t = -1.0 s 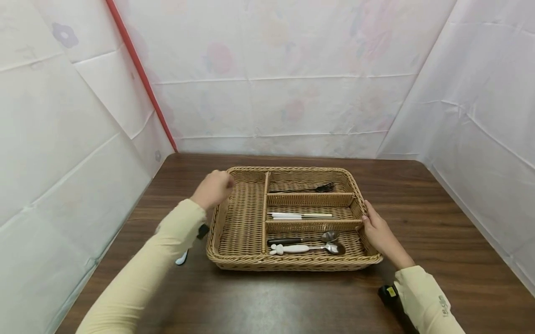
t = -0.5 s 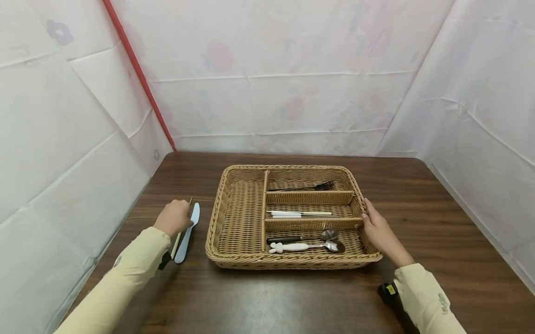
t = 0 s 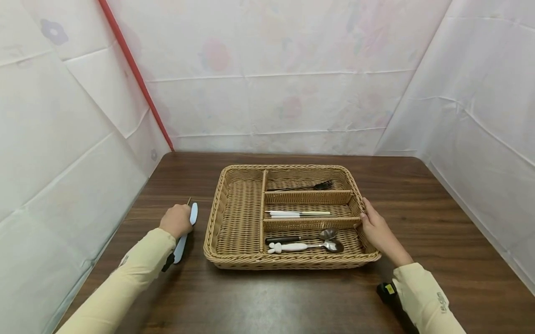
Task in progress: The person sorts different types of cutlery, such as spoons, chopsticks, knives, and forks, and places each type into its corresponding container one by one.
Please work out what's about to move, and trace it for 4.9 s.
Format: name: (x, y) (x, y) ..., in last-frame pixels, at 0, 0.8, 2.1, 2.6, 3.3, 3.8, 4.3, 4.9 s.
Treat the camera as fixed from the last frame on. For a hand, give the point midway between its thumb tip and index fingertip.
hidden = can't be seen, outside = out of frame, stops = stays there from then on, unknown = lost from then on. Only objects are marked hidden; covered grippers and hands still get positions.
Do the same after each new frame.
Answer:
light blue plastic knife: (186, 233) (189, 220) (236, 204) (241, 212) stops
left hand: (178, 225) (180, 213) (231, 198) (236, 203) (228, 193) (181, 191) (171, 217) (171, 218)

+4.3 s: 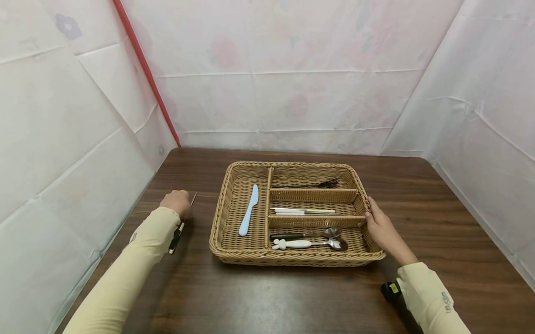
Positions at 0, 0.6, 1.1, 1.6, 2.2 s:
metal chopstick with cream handle: (183, 223) (186, 215) (193, 193) (230, 174) hidden
left hand: (178, 212) (178, 213) (185, 194) (214, 177) unknown

